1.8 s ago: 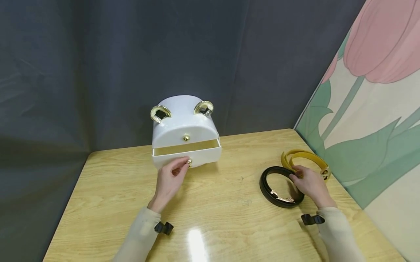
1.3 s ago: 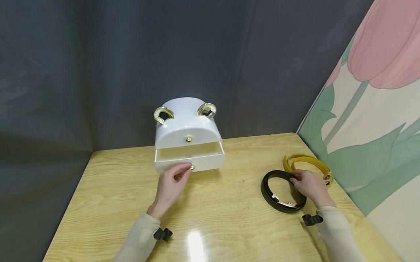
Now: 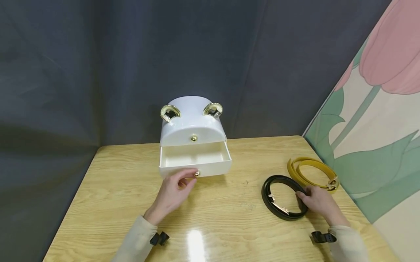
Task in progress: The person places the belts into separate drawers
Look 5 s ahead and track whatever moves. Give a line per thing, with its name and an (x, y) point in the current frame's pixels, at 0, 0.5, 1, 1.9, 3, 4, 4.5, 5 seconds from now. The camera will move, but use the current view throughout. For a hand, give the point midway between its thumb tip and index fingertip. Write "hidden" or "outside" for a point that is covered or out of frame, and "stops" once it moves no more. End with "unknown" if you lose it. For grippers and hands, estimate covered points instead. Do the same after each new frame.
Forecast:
coiled black belt: (285, 197) (284, 196) (281, 194) (281, 194) (282, 187) (277, 171) (263, 164) (249, 162)
left hand: (202, 177) (202, 177) (202, 179) (202, 180) (174, 165) (173, 168) (167, 153) (168, 153)
right hand: (307, 196) (305, 198) (305, 199) (303, 190) (308, 187) (302, 169) (287, 159) (272, 155)

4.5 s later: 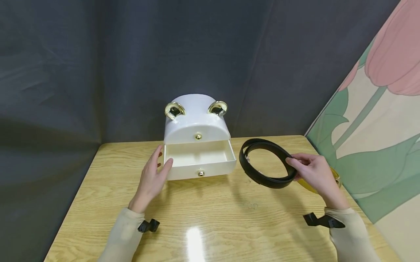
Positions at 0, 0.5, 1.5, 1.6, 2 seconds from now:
coiled black belt: (268, 163) (253, 162) (234, 160) (231, 161) (223, 160)
right hand: (291, 158) (277, 154) (257, 152) (254, 153) (246, 152)

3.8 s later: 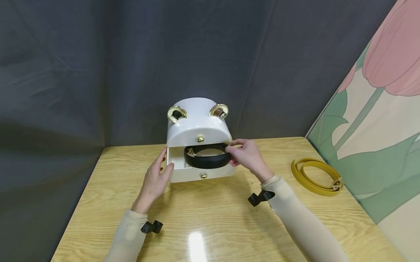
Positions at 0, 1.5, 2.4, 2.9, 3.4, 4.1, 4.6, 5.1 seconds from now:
right hand: (232, 148) (223, 158) (215, 159) (214, 163) (215, 162) (218, 156) (228, 149) (239, 156)

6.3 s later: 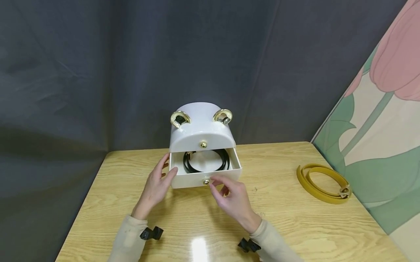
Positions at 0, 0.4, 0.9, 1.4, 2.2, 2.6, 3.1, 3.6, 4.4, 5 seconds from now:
white middle drawer with gold knob: (205, 174) (204, 174) (205, 173) (205, 173) (204, 170) (204, 169) (204, 168) (204, 166) (204, 164) (203, 162)
right hand: (215, 183) (210, 186) (210, 184) (210, 183) (209, 179) (208, 178) (209, 175) (209, 172) (209, 169) (208, 166)

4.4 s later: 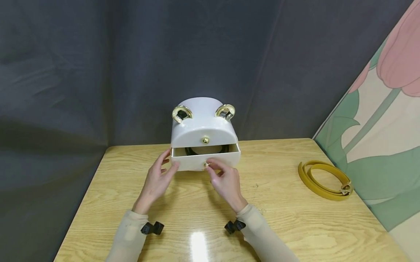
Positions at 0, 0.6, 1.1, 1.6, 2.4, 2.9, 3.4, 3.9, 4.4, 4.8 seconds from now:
left hand: (178, 156) (179, 156) (179, 157) (179, 157) (180, 157) (180, 158) (179, 158) (179, 161) (190, 169) (197, 172)
right hand: (211, 165) (210, 162) (209, 159) (208, 156) (208, 155) (208, 155) (210, 157) (217, 161) (226, 164) (238, 167)

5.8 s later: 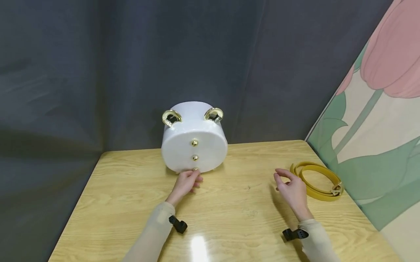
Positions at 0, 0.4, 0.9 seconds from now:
right hand: (280, 171) (298, 173) (309, 177)

